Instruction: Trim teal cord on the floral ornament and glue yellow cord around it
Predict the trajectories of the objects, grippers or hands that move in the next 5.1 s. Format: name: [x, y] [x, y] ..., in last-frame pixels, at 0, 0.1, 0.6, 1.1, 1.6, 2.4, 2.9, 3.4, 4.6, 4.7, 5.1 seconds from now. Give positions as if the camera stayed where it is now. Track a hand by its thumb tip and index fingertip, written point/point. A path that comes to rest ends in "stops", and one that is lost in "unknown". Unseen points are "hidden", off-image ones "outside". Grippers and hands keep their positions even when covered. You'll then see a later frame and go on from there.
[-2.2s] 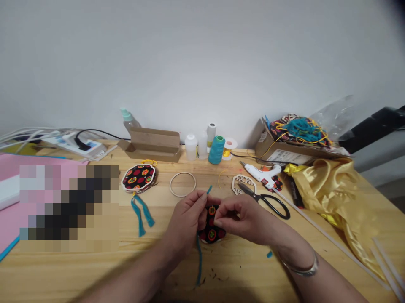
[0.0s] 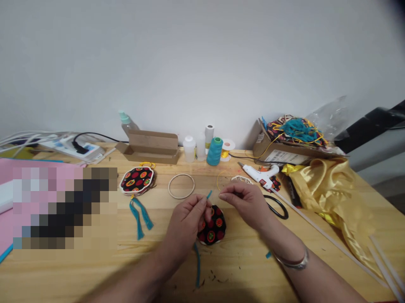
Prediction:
teal cord: [197, 250] [195, 248] [197, 251] [198, 252] [199, 253] [200, 253] [219, 201] [221, 193] [206, 225] [206, 227] [201, 245]
left hand: [209, 197]/[212, 207] [206, 193]/[210, 199] [212, 200]/[215, 211] [214, 204]/[217, 213] [215, 204]/[218, 212] [216, 204]/[220, 214] [215, 204]/[219, 214] [213, 205]/[217, 213] [209, 202]/[213, 205] [209, 203]/[212, 205] [214, 204]/[213, 212]
right hand: [220, 194]/[221, 198] [223, 194]/[220, 198] [216, 206]/[217, 211] [220, 200]/[221, 205] [223, 195]/[221, 199] [215, 205]/[211, 200] [234, 184]/[236, 190] [242, 177]/[244, 184] [207, 283]/[205, 288] unknown

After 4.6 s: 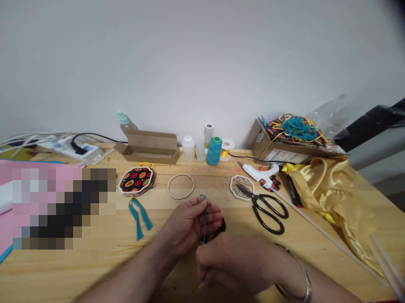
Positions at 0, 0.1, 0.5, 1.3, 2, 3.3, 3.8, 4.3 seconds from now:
teal cord: [206, 226] [206, 227] [201, 246] [198, 258] [197, 259] [197, 259] [195, 257] [193, 254]
black scissors: [259, 204] [259, 204] [259, 204] [259, 204] [259, 204] [259, 202] [260, 215] [249, 211]
left hand: [209, 203]/[212, 205] [209, 203]/[212, 206] [213, 204]/[213, 212] [221, 209]/[218, 221] [217, 207]/[220, 213] [215, 204]/[216, 211] [213, 201]/[214, 208] [208, 196]/[210, 200]

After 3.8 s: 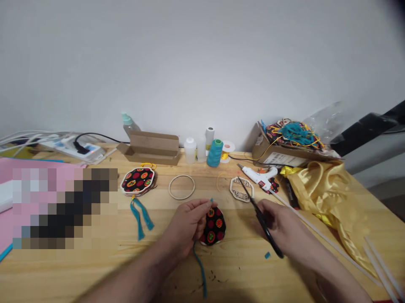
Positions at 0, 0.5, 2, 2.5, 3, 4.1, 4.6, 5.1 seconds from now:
teal cord: [196, 256] [194, 253] [195, 250] [196, 250] [195, 246] [195, 247] stops
black scissors: [259, 215] [250, 211] [239, 215] [239, 215] [246, 203] [258, 198] stops
left hand: [214, 202]/[215, 208] [209, 196]/[211, 200] [218, 201]/[220, 208] [217, 200]/[218, 208] [208, 194]/[210, 200] [193, 189]/[208, 187] [207, 196]/[216, 198] [212, 199]/[212, 208]
right hand: [254, 218]/[261, 222] [243, 231]/[234, 217] [229, 225]/[245, 232] [229, 224]/[242, 232] [238, 212]/[249, 216] [199, 208]/[198, 204] [211, 197]/[210, 200] [218, 193]/[216, 197]

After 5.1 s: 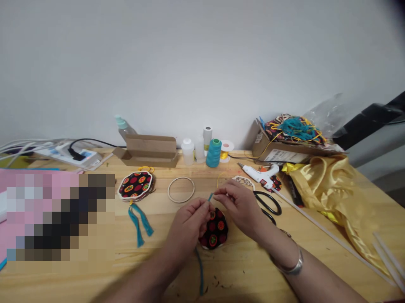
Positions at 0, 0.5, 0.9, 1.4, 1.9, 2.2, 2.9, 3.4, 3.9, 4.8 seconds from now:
left hand: [212, 202]/[213, 211] [205, 197]/[205, 203] [204, 197]/[205, 202] [208, 197]/[212, 203] [207, 197]/[213, 202] [207, 197]/[214, 199] [208, 197]/[215, 199] [207, 197]/[213, 199] [208, 197]/[214, 200] [207, 197]/[212, 203]
right hand: [218, 195]/[216, 199] [217, 201]/[208, 201] [218, 196]/[215, 200] [220, 194]/[219, 200] [213, 205]/[207, 205] [213, 206]/[206, 206] [221, 196]/[219, 199] [214, 205]/[209, 207] [213, 207]/[209, 210] [217, 200]/[211, 199]

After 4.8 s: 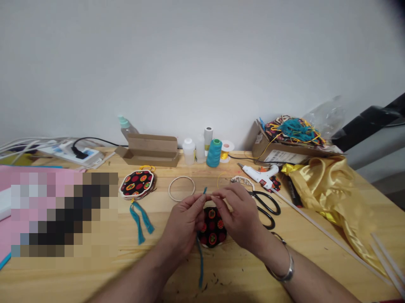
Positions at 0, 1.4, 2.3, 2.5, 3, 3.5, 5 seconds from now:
teal cord: [200, 248] [217, 191] [211, 197] [207, 215] [204, 237] [203, 249] [196, 242]
left hand: [208, 196]/[212, 201] [206, 197]/[209, 193] [214, 203]/[217, 211] [211, 200]/[214, 205] [210, 200]/[213, 203] [214, 200]/[213, 210] [205, 197]/[207, 202]
right hand: [217, 199]/[211, 197] [245, 174]/[243, 180] [212, 228]/[210, 238] [210, 244]/[206, 251] [205, 280]/[203, 291] [213, 199]/[213, 202] [211, 128]/[207, 132]

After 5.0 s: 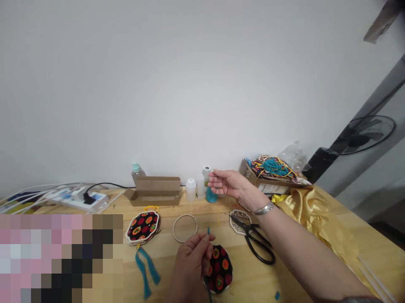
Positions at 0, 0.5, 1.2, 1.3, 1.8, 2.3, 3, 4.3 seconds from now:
teal cord: [208, 282] [208, 292] [211, 294] [214, 294] [215, 294] [217, 292] [213, 287] [215, 288]
black scissors: [252, 235] [252, 235] [252, 235] [252, 235] [252, 233] [249, 236] [251, 242] [241, 249]
left hand: [213, 233]/[214, 239] [214, 235]/[216, 243] [216, 239]/[218, 247] [217, 239]/[218, 246] [217, 239]/[219, 245] [215, 236]/[217, 242] [213, 233]/[214, 238] [219, 237]/[220, 244]
right hand: [213, 172]/[210, 175] [227, 140]/[224, 144] [222, 175]/[226, 174] [233, 183]/[237, 185] [266, 247]/[258, 236] [245, 252]/[253, 246] [249, 257]/[251, 257] [235, 261]/[247, 269]

